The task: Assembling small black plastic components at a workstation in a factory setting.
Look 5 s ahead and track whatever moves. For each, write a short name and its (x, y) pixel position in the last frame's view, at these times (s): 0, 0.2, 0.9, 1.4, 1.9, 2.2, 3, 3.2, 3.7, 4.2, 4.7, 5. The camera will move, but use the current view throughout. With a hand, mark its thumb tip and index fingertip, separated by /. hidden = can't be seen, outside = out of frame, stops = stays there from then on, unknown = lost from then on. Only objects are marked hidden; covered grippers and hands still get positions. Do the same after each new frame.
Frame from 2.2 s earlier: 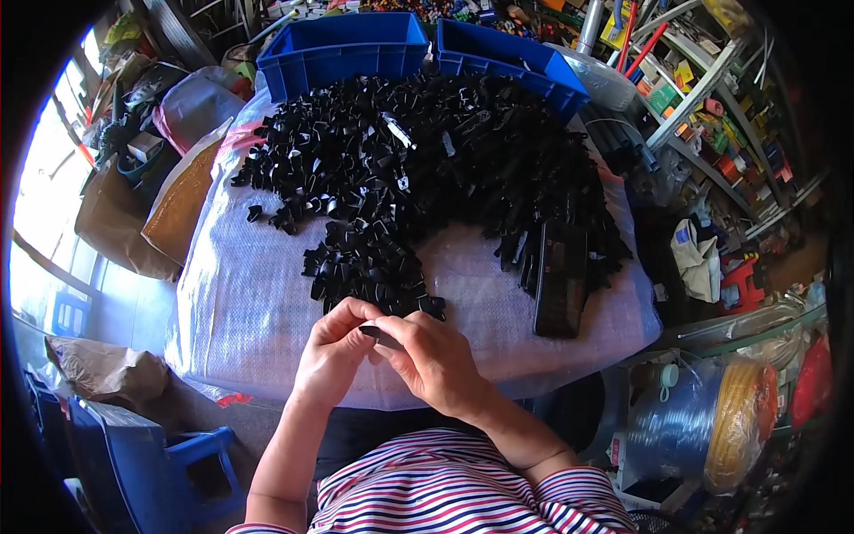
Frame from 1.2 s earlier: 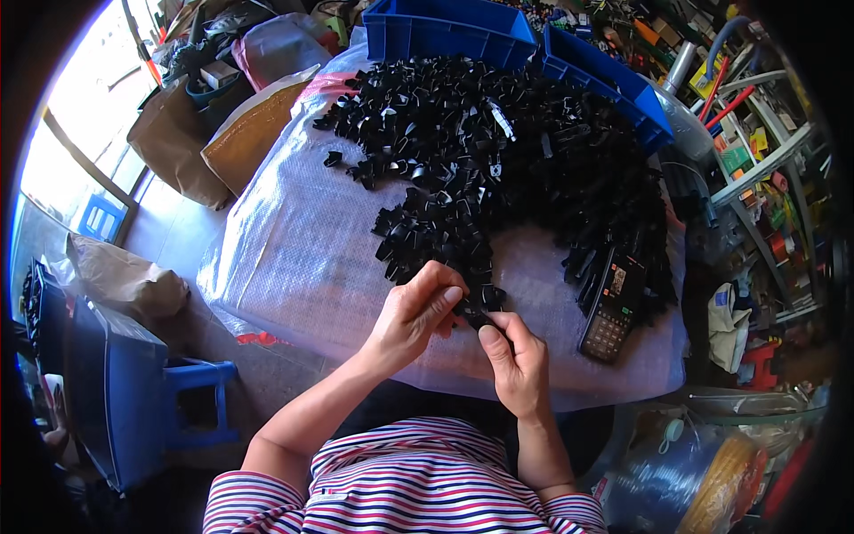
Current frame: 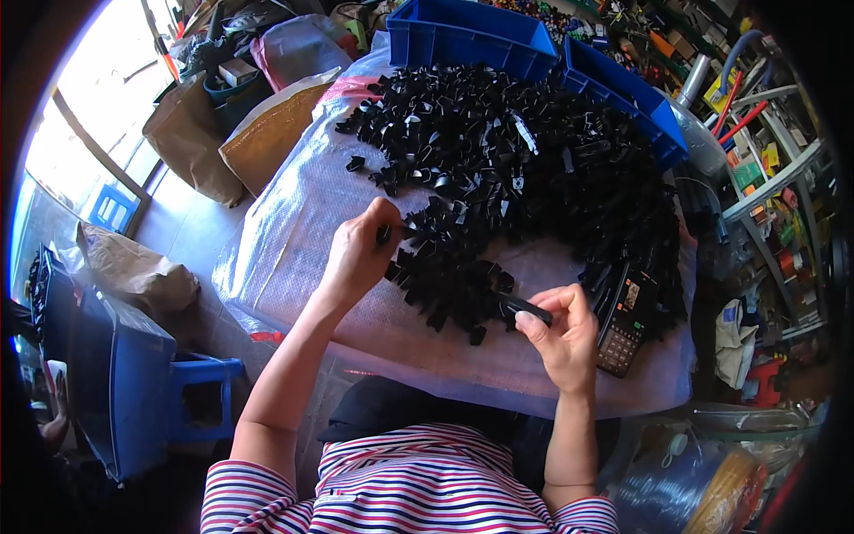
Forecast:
long black plastic piece: (383, 235) (412, 272) (421, 282) (427, 291) (430, 299) (441, 320) (336, 282) (399, 315) (333, 259) (372, 275) (396, 297) (363, 271)
long black plastic piece: (524, 310) (517, 303) (497, 321) (502, 324) (501, 322) (491, 314) hidden hidden hidden hidden hidden hidden
long black plastic piece: hidden hidden hidden hidden hidden hidden hidden hidden hidden (530, 262) (544, 279) (502, 304)
left hand: (394, 233)/(396, 225) (435, 278)/(443, 267) (472, 293)/(479, 282) (473, 280)/(474, 284) (476, 286)/(478, 290) (474, 301)/(472, 298) (385, 266)/(394, 244) (442, 308)/(463, 293) (373, 256)/(371, 242) (379, 269)/(378, 255) (390, 298)/(400, 275) (401, 273)/(397, 256)
right hand: (520, 316)/(535, 307) (508, 310)/(512, 286) (469, 332)/(487, 305) (505, 331)/(507, 318) (508, 330)/(506, 323) (500, 323)/(497, 322) (563, 283)/(573, 288) (540, 273)/(551, 274) (538, 236)/(534, 207) (535, 272)/(537, 259) (522, 292)/(538, 271) (486, 309)/(492, 279)

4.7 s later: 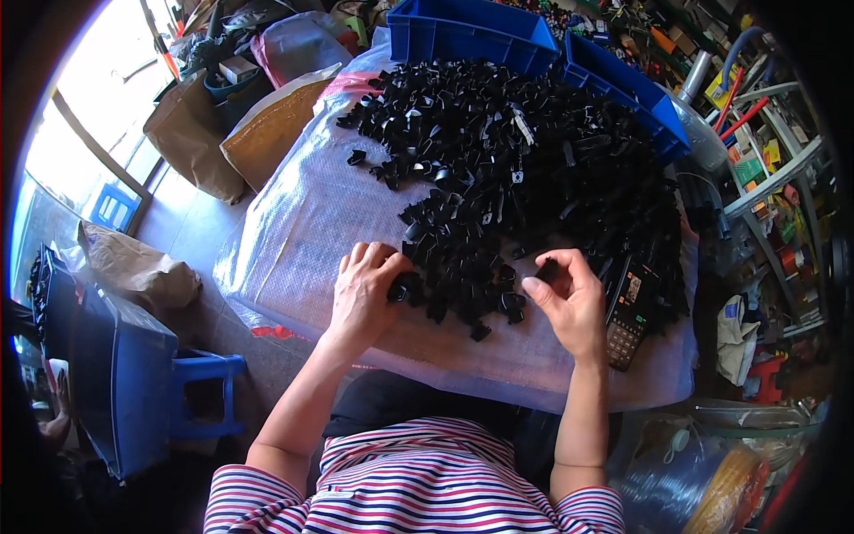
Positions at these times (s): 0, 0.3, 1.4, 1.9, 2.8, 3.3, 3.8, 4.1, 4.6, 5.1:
long black plastic piece: (399, 290) (366, 264) (432, 278) (442, 295) (397, 289) (406, 281) (399, 263) (399, 260) (423, 282) (414, 283)
long black plastic piece: (547, 272) (505, 296) (519, 312) (501, 311) hidden hidden hidden hidden hidden hidden
long black plastic piece: hidden hidden hidden hidden (542, 277) (469, 290) (496, 291) (516, 276) (509, 316) (488, 277)
left hand: (393, 291)/(403, 268) (405, 266)/(400, 248) (480, 283)/(483, 280) (486, 297)/(483, 292) (407, 287)/(403, 269) (437, 282)/(431, 270) (442, 254)/(446, 250) (447, 258)/(449, 252) (475, 297)/(469, 285) (465, 281)/(470, 273)
right hand: (525, 285)/(541, 264) (489, 301)/(495, 272) (510, 321)/(515, 301) (506, 323)/(506, 316) (547, 279)/(536, 270) (443, 301)/(455, 263) (475, 303)/(493, 271) (503, 293)/(515, 264) (502, 319)/(503, 310) (487, 300)/(492, 282)

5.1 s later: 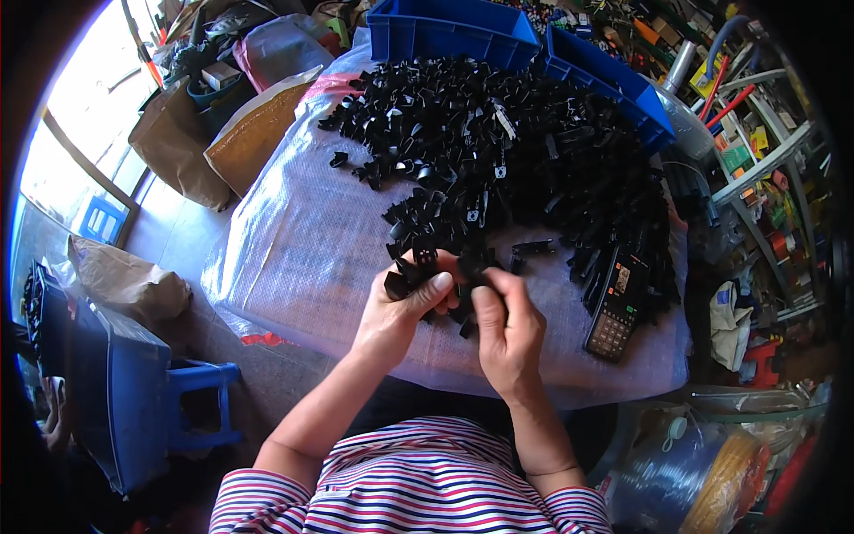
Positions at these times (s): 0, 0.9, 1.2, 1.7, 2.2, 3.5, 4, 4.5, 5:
long black plastic piece: (532, 247) (532, 247) (532, 247) (539, 257) (480, 297) (349, 177) (325, 187) (357, 220) (395, 258)
small black plastic clip: (339, 159) (352, 161) (351, 183) (388, 225) (449, 265) hidden hidden hidden hidden
long black plastic piece: hidden hidden hidden hidden hidden hidden (533, 250) (538, 268) (462, 290)
left hand: (450, 278)/(455, 270) (341, 169)/(344, 159) (346, 187)/(343, 185) (388, 215)/(403, 201) (436, 243)/(443, 257) (358, 181)/(363, 168) (360, 197)/(369, 182) (384, 230)/(389, 224) (429, 272)/(438, 255)
right hand: (474, 297)/(477, 278) (646, 63)/(631, 65) (590, 92)/(583, 80) (543, 261)/(550, 248) (481, 308)/(485, 285) (534, 239)/(535, 225) (537, 258)/(544, 245) (539, 281)/(537, 250) (454, 299)/(471, 287)

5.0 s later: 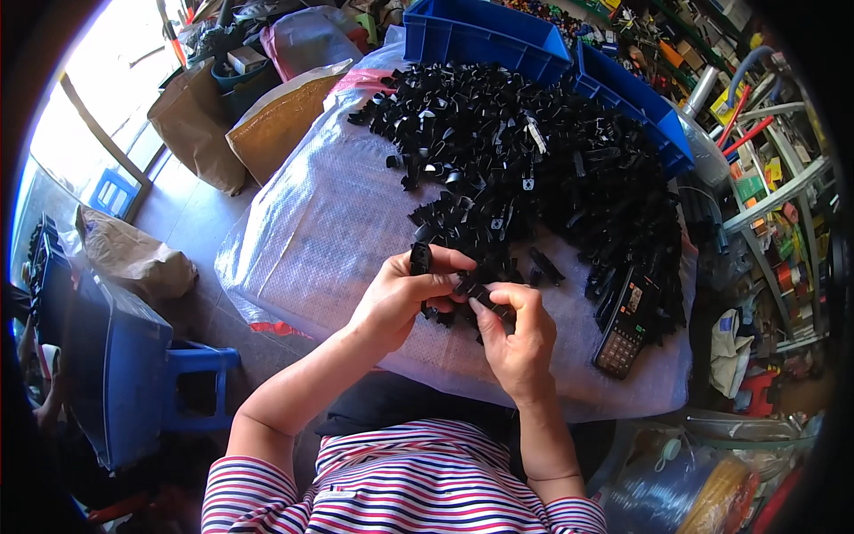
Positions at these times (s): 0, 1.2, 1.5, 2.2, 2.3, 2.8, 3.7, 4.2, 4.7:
long black plastic piece: (420, 259) (433, 281) (348, 256) (397, 282) (398, 290) (402, 290) (416, 288) (429, 313) (325, 195)
long black plastic piece: (486, 296) (482, 304) (369, 235) hidden hidden hidden hidden hidden hidden
long black plastic piece: (544, 264) (544, 264) (544, 264) (515, 311) (512, 314) (488, 323) (493, 322) (480, 315) hidden
left hand: (454, 276)/(464, 261) (471, 282)/(476, 278) (363, 240)/(378, 224) (401, 285)/(410, 264) (397, 294)/(409, 269) (442, 294)/(456, 280) (466, 285)/(465, 282) (474, 303)/(471, 297) (371, 197)/(370, 184)
right hand: (476, 305)/(496, 295) (488, 303)/(485, 302) (553, 275)/(560, 258) (502, 326)/(514, 305) (499, 325)/(508, 302) (459, 326)/(479, 293) (500, 336)/(500, 321) (485, 326)/(484, 321) (531, 233)/(535, 220)

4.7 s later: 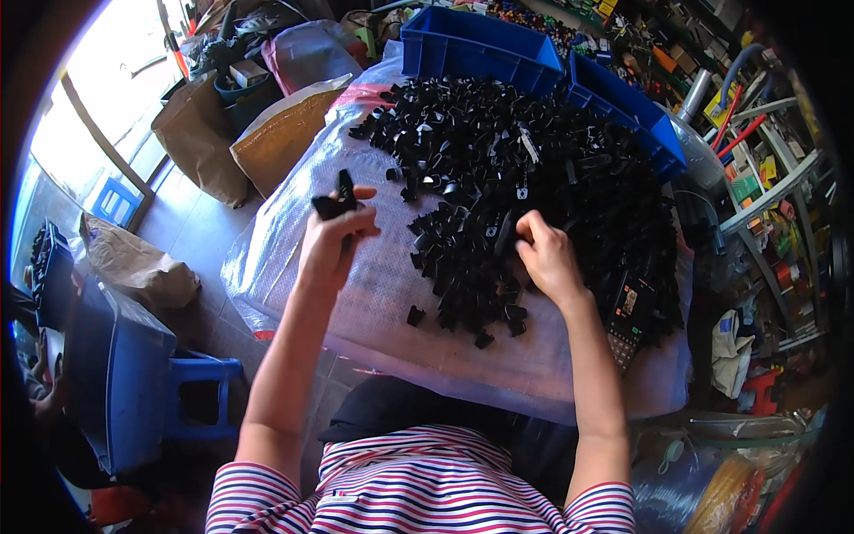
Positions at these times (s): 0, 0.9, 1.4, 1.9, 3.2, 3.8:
long black plastic piece: (327, 207) (413, 266) (420, 272) (424, 292) (668, 89) hidden
long black plastic piece: (515, 238) (482, 292) (498, 311) (483, 317) hidden hidden
left hand: (370, 208)/(370, 196) (461, 260)/(465, 262) (466, 272)/(465, 271) (471, 291)/(463, 286) (458, 306)/(425, 235) (394, 144)/(398, 114)
right hand: (526, 240)/(529, 228) (477, 305)/(486, 279) (508, 320)/(509, 309) (490, 322)/(494, 317) (682, 70)/(672, 77) (507, 362)/(538, 304)

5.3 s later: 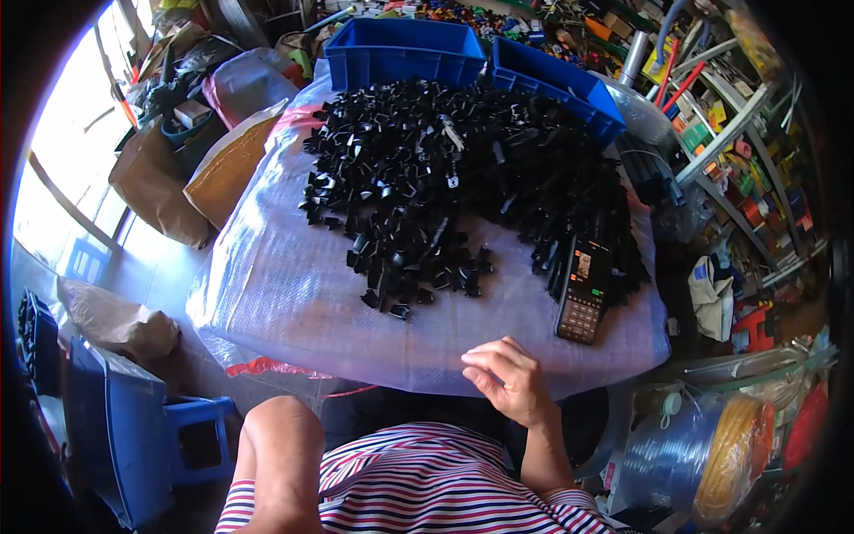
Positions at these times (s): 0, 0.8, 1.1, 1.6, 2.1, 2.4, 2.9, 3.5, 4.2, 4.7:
long black plastic piece: hidden (448, 256) (519, 249) (477, 289) (452, 297) (448, 301) (314, 229) (387, 284) (408, 277) (402, 277)
small black plastic clip: hidden (316, 222) (330, 224) (435, 281) (437, 282) hidden hidden hidden hidden hidden
long black plastic piece: hidden hidden hidden hidden hidden hidden (458, 234) (455, 290) (478, 295) (464, 304)
right hand: (468, 368)/(471, 357) (463, 256)/(452, 243) (499, 261)/(513, 241) (486, 300)/(481, 280) (472, 303)/(465, 304) (463, 301)/(455, 307) (458, 233)/(475, 224) (438, 296)/(449, 269) (449, 306)/(464, 279) (461, 310)/(469, 306)

